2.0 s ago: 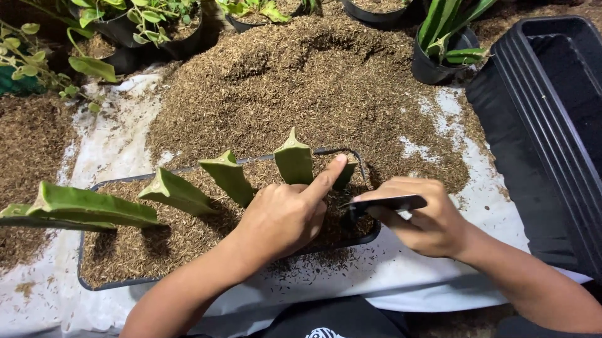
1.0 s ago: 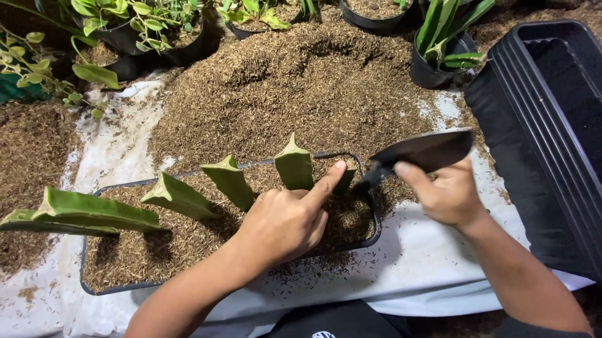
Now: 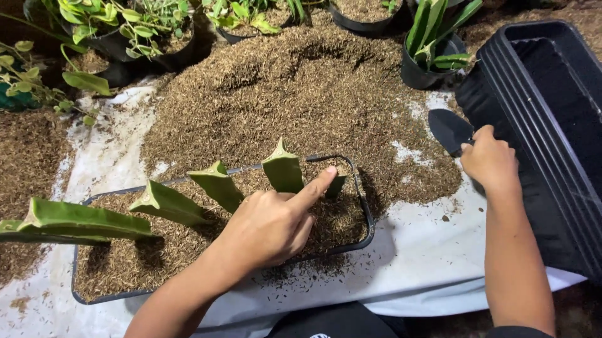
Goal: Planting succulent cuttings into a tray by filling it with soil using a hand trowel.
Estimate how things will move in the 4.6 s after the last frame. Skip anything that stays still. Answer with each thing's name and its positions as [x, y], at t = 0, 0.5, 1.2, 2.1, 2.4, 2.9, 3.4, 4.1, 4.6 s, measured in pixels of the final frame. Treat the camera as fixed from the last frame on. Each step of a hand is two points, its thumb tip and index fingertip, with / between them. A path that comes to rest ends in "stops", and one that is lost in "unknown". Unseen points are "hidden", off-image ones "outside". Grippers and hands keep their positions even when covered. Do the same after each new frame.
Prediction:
black hand trowel: [458, 143] [413, 152] [385, 140] [343, 115] [347, 112] [363, 122] [413, 119] [445, 168] [400, 169]
right hand: [467, 145]/[477, 141] [429, 159]/[425, 156] [405, 153]/[409, 146] [334, 132]/[333, 132] [342, 126]/[367, 149] [358, 136]/[359, 141] [402, 133]/[427, 165] [471, 191]/[474, 180] [421, 181]/[417, 178]

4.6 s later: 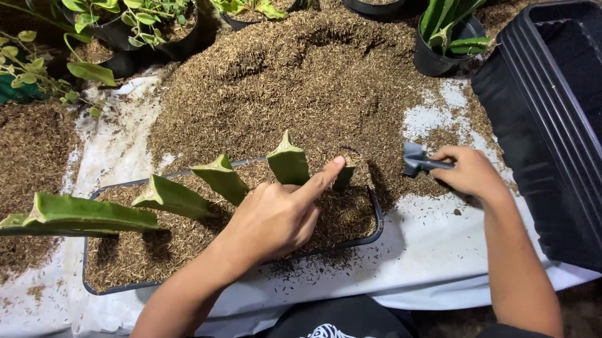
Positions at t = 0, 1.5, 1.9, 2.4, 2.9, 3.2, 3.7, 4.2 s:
black hand trowel: [411, 160] [487, 181] [460, 148] [378, 185] [378, 192] [386, 195] [415, 188] [406, 163]
right hand: [434, 173]/[428, 169] [540, 195]/[527, 170] [461, 160]/[442, 171] [374, 188]/[361, 178] [372, 203]/[370, 187] [376, 204]/[371, 189] [409, 200]/[407, 186] [398, 171]/[396, 161]

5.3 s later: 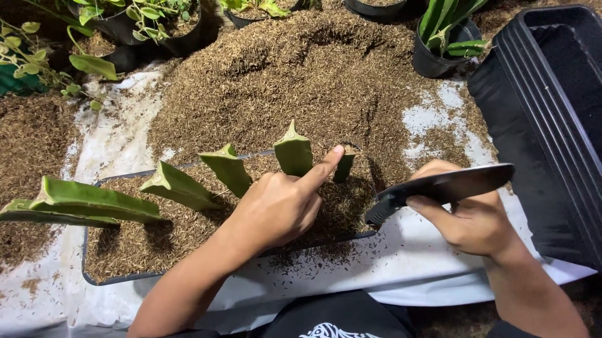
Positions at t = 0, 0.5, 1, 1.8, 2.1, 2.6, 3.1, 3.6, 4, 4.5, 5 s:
black hand trowel: [421, 190] [498, 126] [444, 159] [421, 143] [413, 134] [406, 116] [369, 147] [363, 146] [348, 151] [397, 175] [375, 185]
left hand: [311, 190]/[337, 148] [299, 230]/[332, 186] [3, 215]/outside [73, 152]/[117, 158] [78, 155]/[124, 160] stops
right hand: [411, 197]/[406, 189] [497, 140]/[499, 117] [447, 173]/[440, 156] [439, 155]/[438, 147] [435, 146]/[431, 137] [433, 132]/[425, 111] [397, 150]/[382, 143] [396, 147]/[377, 147] [368, 148]/[352, 149] [403, 198]/[387, 163] [381, 211]/[367, 180]

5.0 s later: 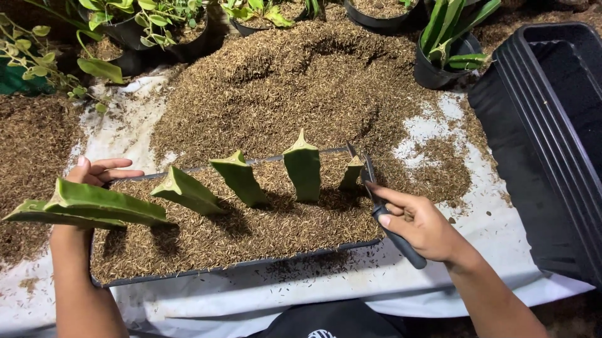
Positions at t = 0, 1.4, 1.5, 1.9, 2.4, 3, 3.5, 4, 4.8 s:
black hand trowel: [374, 192] [443, 158] [440, 180] [390, 214] [392, 234] [375, 210] [374, 215] [360, 224] [455, 166]
right hand: [380, 218]/[367, 187] [471, 175]/[460, 157] [477, 192]/[458, 173] [423, 215]/[403, 210] [425, 233]/[407, 228] [407, 221]/[387, 205] [407, 224]/[382, 207] [395, 226]/[369, 219] [478, 179]/[470, 164]

